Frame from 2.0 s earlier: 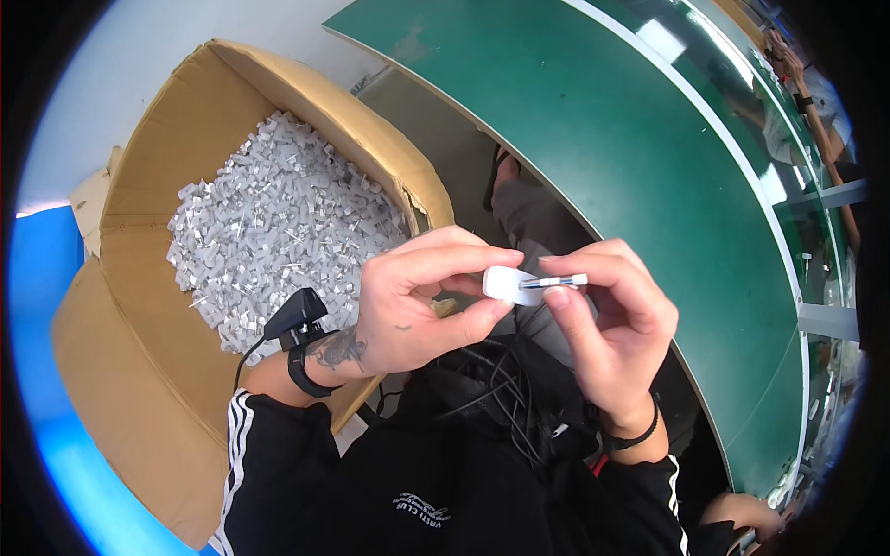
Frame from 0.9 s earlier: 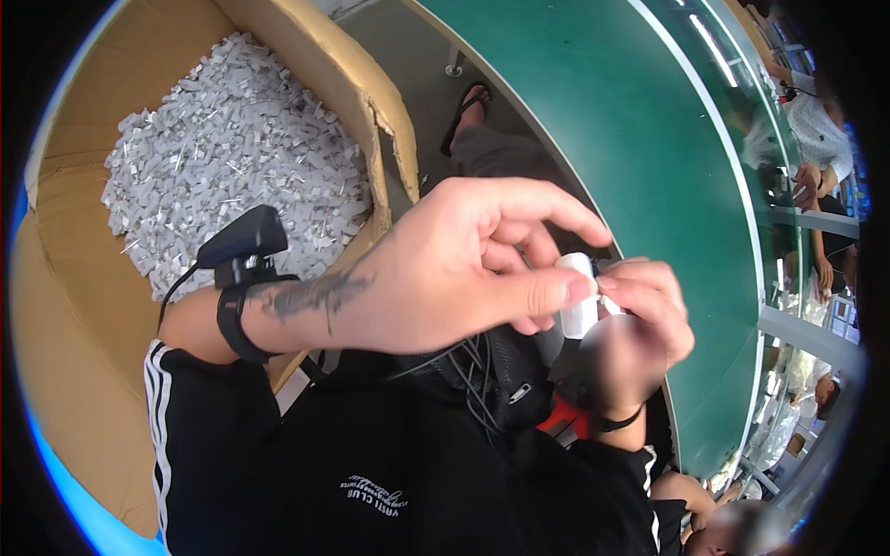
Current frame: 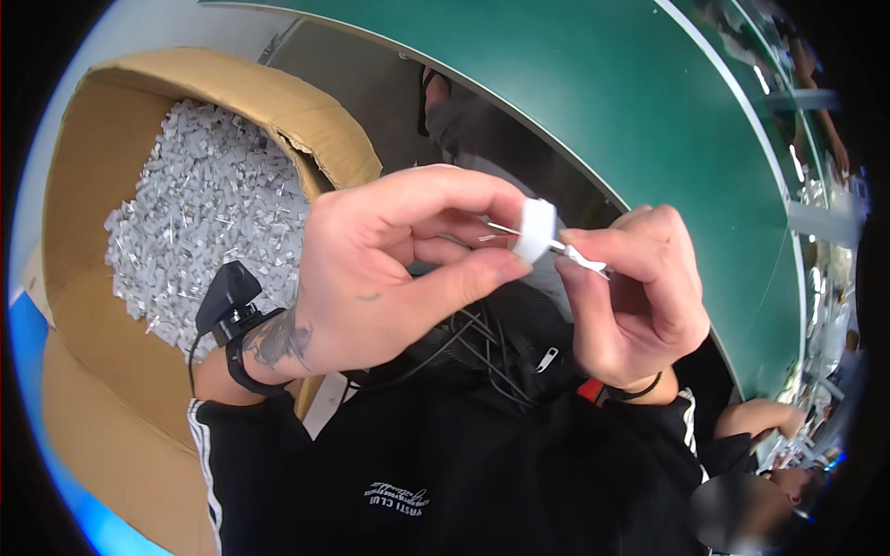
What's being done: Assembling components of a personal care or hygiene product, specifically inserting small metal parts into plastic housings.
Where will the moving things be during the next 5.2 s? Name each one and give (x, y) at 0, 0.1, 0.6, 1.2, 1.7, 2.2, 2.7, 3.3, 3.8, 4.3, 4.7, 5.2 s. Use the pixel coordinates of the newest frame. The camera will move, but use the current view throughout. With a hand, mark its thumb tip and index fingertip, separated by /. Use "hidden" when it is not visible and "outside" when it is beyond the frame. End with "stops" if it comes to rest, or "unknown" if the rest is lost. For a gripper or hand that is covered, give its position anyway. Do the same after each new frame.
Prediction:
white plastic housing with metal pin: (538, 234) (519, 233) (573, 288) (594, 295) (599, 293) (596, 306) (618, 282) hidden hidden hidden hidden hidden
white plastic housing with metal pin: hidden hidden hidden hidden hidden hidden hidden hidden hidden (180, 144) (441, 242) (571, 254)
left hand: (504, 270)/(521, 212) (499, 262)/(513, 207) (521, 300)/(550, 248) (520, 301)/(533, 283) (536, 338)/(550, 294) (541, 325)/(563, 282) (553, 316)/(574, 252) (43, 219)/(39, 200) (212, 152)/(199, 157) (171, 177)/(166, 149) (439, 342)/(415, 226) (514, 301)/(525, 269)
right hand: (563, 255)/(576, 235) (564, 258)/(570, 234) (559, 288)/(571, 268) (571, 285)/(574, 272) (574, 305)/(581, 282) (572, 312)/(580, 288) (582, 295)/(592, 275) (777, 117)/(773, 113) (766, 268)/(765, 232) (492, 263)/(464, 184) (502, 251)/(485, 227) (568, 261)/(587, 247)

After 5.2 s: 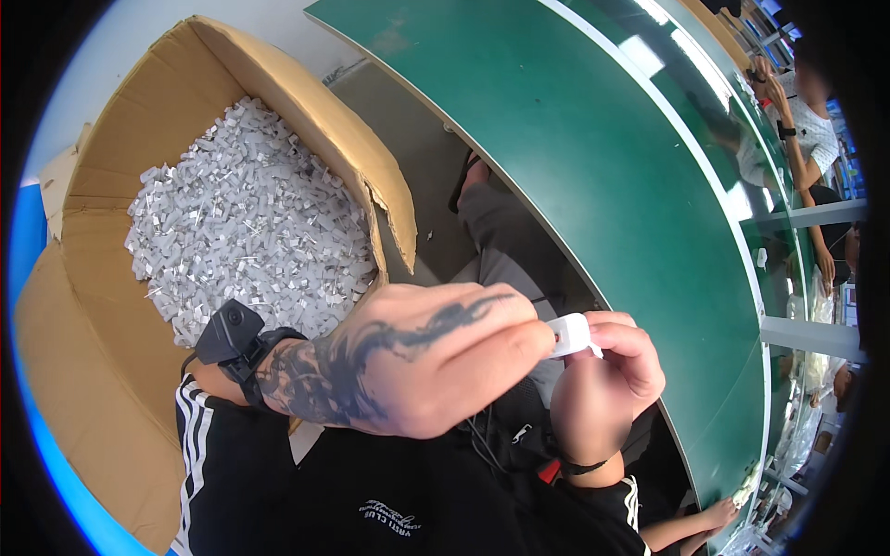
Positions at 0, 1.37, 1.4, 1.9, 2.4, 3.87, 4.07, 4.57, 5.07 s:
white plastic housing with metal pin: (570, 335) hidden hidden (578, 379) hidden hidden hidden hidden hidden
white plastic housing with metal pin: hidden hidden hidden hidden hidden (220, 161) (238, 134) (501, 303) (555, 326)
left hand: (523, 362)/(540, 338) (542, 390)/(579, 354) (542, 390)/(580, 356) (537, 392)/(561, 374) (553, 404)/(574, 344) (234, 152)/(221, 153) (227, 138)/(235, 139) (459, 307)/(457, 257) (513, 335)/(536, 299)
right hand: (565, 341)/(581, 333) (551, 382)/(563, 369) (551, 384)/(563, 370) (558, 379)/(559, 366) (582, 382)/(582, 362) (724, 353)/(732, 329) (627, 350)/(638, 323) (516, 312)/(528, 305) (552, 336)/(564, 321)

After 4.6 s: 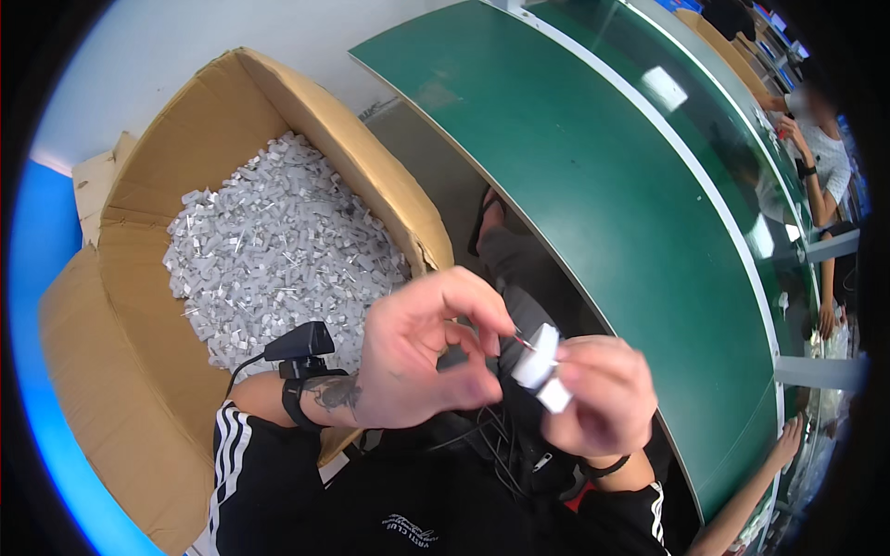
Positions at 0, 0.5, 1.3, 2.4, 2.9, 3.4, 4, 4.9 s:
white plastic housing with metal pin: (538, 360) (581, 377) (592, 386) (700, 320) hidden hidden hidden hidden
white plastic housing with metal pin: hidden hidden hidden hidden hidden hidden (378, 280) (554, 382)
left hand: (504, 364)/(504, 321) (545, 385)/(566, 355) (550, 411)/(566, 386) (458, 309)/(444, 291) (286, 190)/(278, 184) (281, 168)/(277, 173) (352, 278)/(338, 267) (528, 393)/(543, 360)
right hand: (548, 366)/(561, 363) (578, 384)/(589, 371) (580, 402)/(583, 385) (704, 328)/(701, 314) (791, 270)/(788, 264) (761, 369)/(774, 347) (412, 329)/(419, 281) (566, 384)/(569, 373)

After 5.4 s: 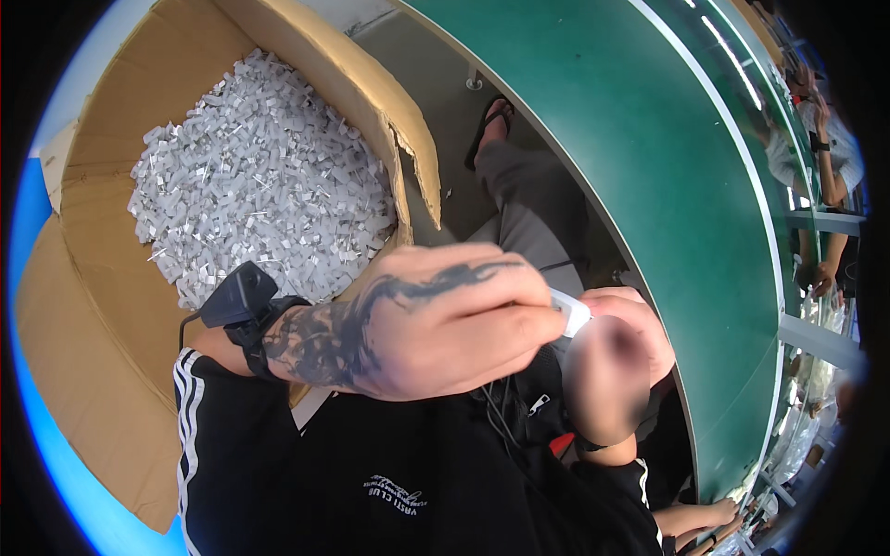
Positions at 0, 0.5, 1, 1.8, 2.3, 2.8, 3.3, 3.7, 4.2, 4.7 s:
white plastic housing with metal pin: (570, 314) (586, 332) (603, 332) (775, 199) hidden hidden hidden hidden hidden hidden
white plastic housing with metal pin: hidden hidden hidden hidden hidden (239, 83) (462, 199) (523, 235) (525, 264) (602, 304)
left hand: (524, 335)/(555, 304) (559, 348)/(586, 308) (542, 357)/(573, 324) (249, 113)/(247, 108) (241, 115)/(233, 103) (238, 91)/(240, 80) (425, 202)/(491, 159) (503, 280)/(539, 214) (507, 290)/(528, 241) (555, 313)/(575, 258)
right hand: (567, 313)/(584, 302) (571, 341)/(578, 323) (571, 342)/(580, 323) (784, 220)/(778, 209) (789, 244)/(794, 235) (718, 315)/(721, 285) (508, 240)/(525, 189) (571, 276)/(588, 244) (564, 301)/(582, 267) (604, 309)/(617, 291)

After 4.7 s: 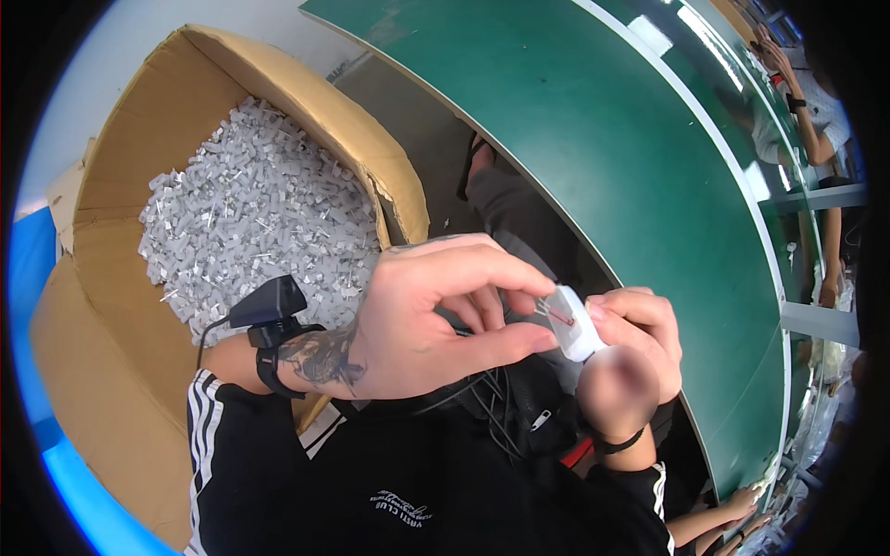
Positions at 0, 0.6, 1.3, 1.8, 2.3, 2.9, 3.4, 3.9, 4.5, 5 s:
white plastic housing with metal pin: (570, 322) (578, 349) (569, 353) (761, 205) hidden hidden hidden hidden hidden hidden
white plastic housing with metal pin: hidden hidden hidden hidden hidden (412, 272) (525, 324) (592, 347) (598, 365) (591, 371)
left hand: (525, 334)/(539, 282) (545, 370)/(571, 328) (536, 375)/(565, 327) (222, 156)/(214, 153) (234, 154)/(223, 149) (404, 302)/(416, 237) (525, 322)/(531, 303) (549, 359)/(574, 329) (562, 373)/(593, 341) (542, 395)/(573, 358)
right hand: (578, 326)/(583, 308) (563, 352)/(575, 340) (560, 361)/(574, 345) (771, 224)/(765, 208) (790, 237)/(787, 228) (443, 285)/(451, 252) (563, 324)/(560, 312) (586, 341)/(595, 332) (572, 365)/(581, 350) (566, 375)/(574, 361)

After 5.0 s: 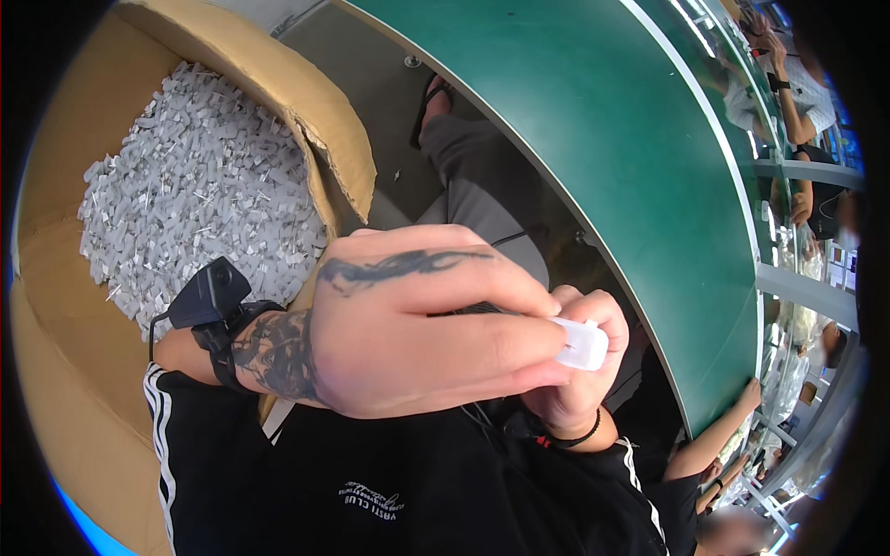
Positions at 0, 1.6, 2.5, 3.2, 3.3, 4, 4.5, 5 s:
white plastic housing with metal pin: hidden (306, 203) (541, 322) (567, 346) (556, 342) hidden hidden hidden
left hand: (523, 374)/(564, 334) (314, 270)/(260, 203) (501, 349)/(518, 304) (508, 365)/(535, 323) (502, 366)/(521, 318) (212, 104)/(199, 101) (170, 101)/(165, 107) (441, 334)/(432, 331)
right hand: (549, 347)/(557, 329) (382, 304)/(392, 183) (504, 314)/(519, 301) (506, 343)/(515, 328) (508, 344)/(515, 323) (751, 174)/(758, 164) (649, 285)/(680, 239) (517, 307)/(533, 312)

